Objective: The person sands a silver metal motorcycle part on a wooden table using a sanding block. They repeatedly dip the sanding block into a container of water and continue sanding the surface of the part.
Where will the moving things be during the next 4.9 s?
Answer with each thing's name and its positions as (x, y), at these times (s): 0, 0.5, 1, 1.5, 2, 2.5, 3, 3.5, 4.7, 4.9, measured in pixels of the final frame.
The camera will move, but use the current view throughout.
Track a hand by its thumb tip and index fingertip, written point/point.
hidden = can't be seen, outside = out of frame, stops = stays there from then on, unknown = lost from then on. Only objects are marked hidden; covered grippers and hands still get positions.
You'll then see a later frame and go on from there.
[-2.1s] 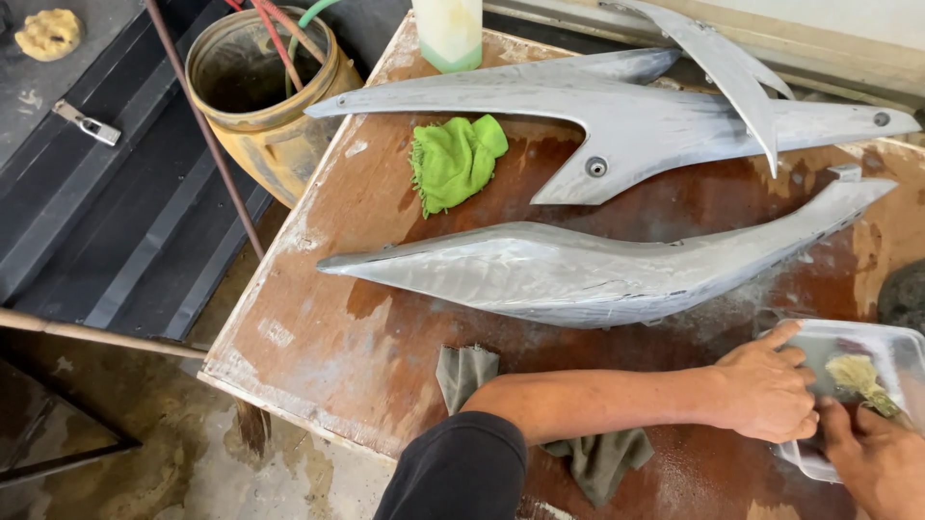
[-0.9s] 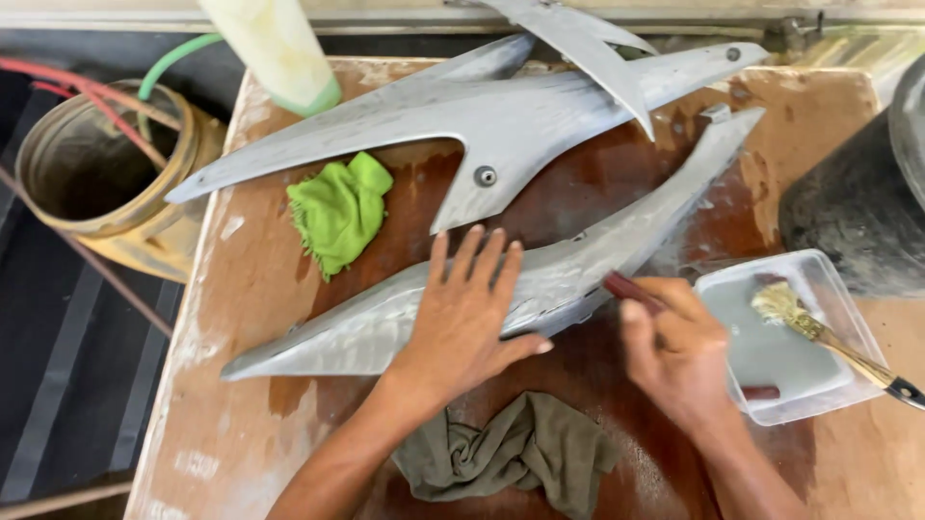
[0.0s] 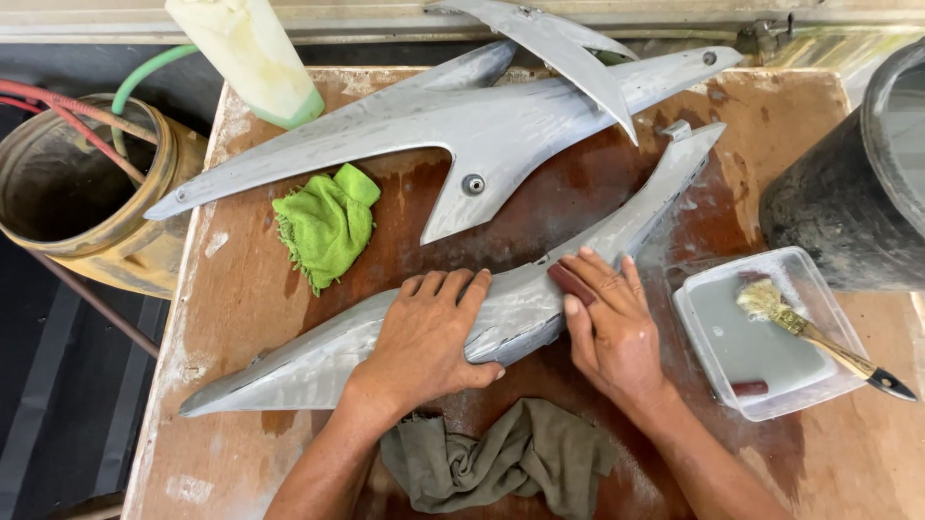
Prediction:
long curved silver motorcycle panel: (484, 313) (485, 316) (495, 318) (497, 318) (495, 317) (496, 316) (494, 317) (491, 319) (470, 336) (465, 342)
dark red sanding block: (574, 283) (546, 312) (595, 275) (594, 276) (545, 307) (589, 273) (602, 267) (588, 284) (613, 282) (592, 295)
left hand: (493, 370)/(482, 272) (494, 370)/(487, 273) (497, 372)/(485, 277) (496, 376)/(487, 280) (496, 375)/(485, 277) (495, 377)/(487, 279) (497, 377)/(487, 281) (497, 378)/(485, 281) (485, 342)/(444, 292) (454, 338)/(427, 290)
right hand: (566, 298)/(559, 273) (537, 328)/(525, 310) (591, 292)/(575, 282) (592, 294)/(574, 288) (546, 326)/(529, 314) (589, 291)/(572, 271) (599, 287)/(585, 264) (586, 302)/(570, 281) (608, 298)/(595, 275) (586, 313)/(576, 287)

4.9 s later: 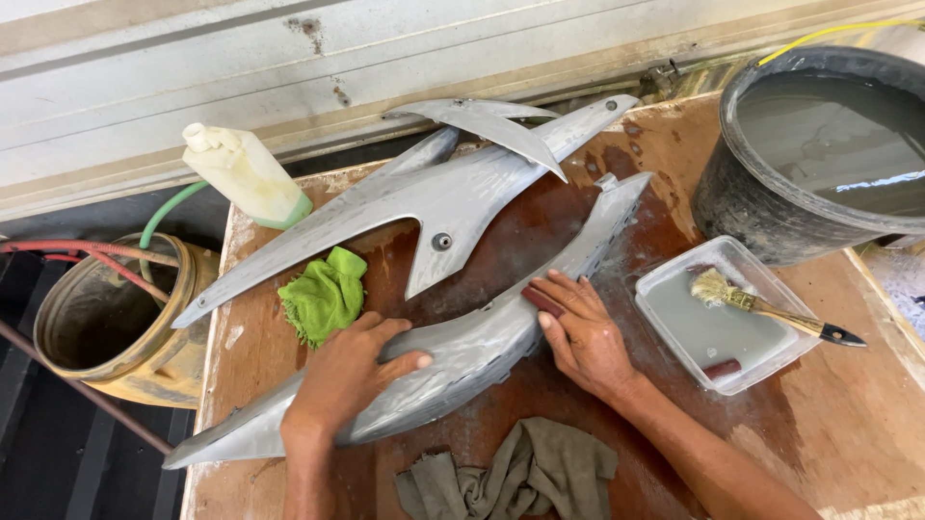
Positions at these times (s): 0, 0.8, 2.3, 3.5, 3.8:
long curved silver motorcycle panel: (445, 365) (463, 357) stops
dark red sanding block: (543, 300) (525, 311) (536, 299) (545, 291) (568, 272)
left hand: (432, 362)/(406, 328) (509, 356)/(500, 308) (509, 364)/(489, 304) stops
right hand: (541, 317)/(530, 297) (525, 330)/(514, 310) (540, 314)/(525, 313) (544, 311)/(539, 322) (561, 286)/(558, 288)

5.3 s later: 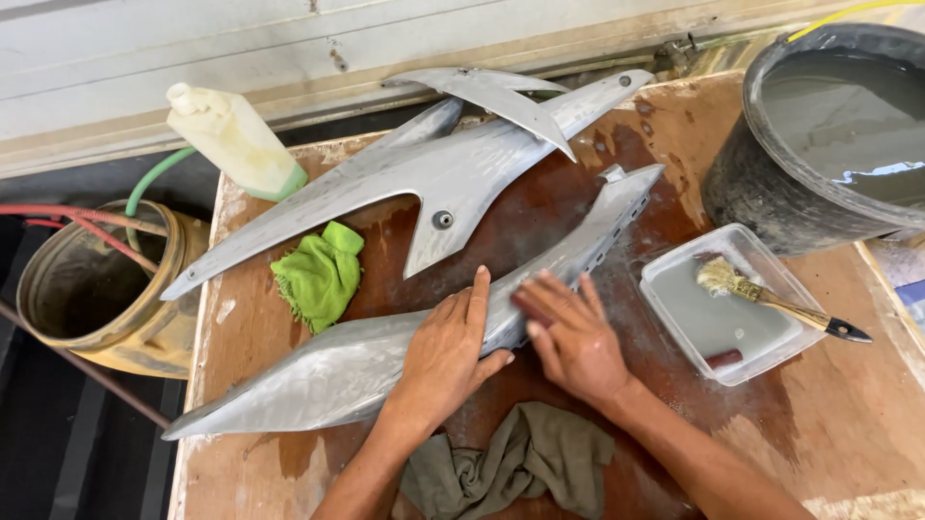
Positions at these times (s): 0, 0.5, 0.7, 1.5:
dark red sanding block: (532, 308) (538, 300) (511, 339) (562, 276)
left hand: (506, 360)/(478, 270) (505, 357)/(476, 268) (504, 357)/(481, 272) (494, 366)/(470, 297)
right hand: (531, 323)/(520, 297) (533, 318)/(521, 289) (509, 346)/(496, 319) (558, 291)/(552, 278)

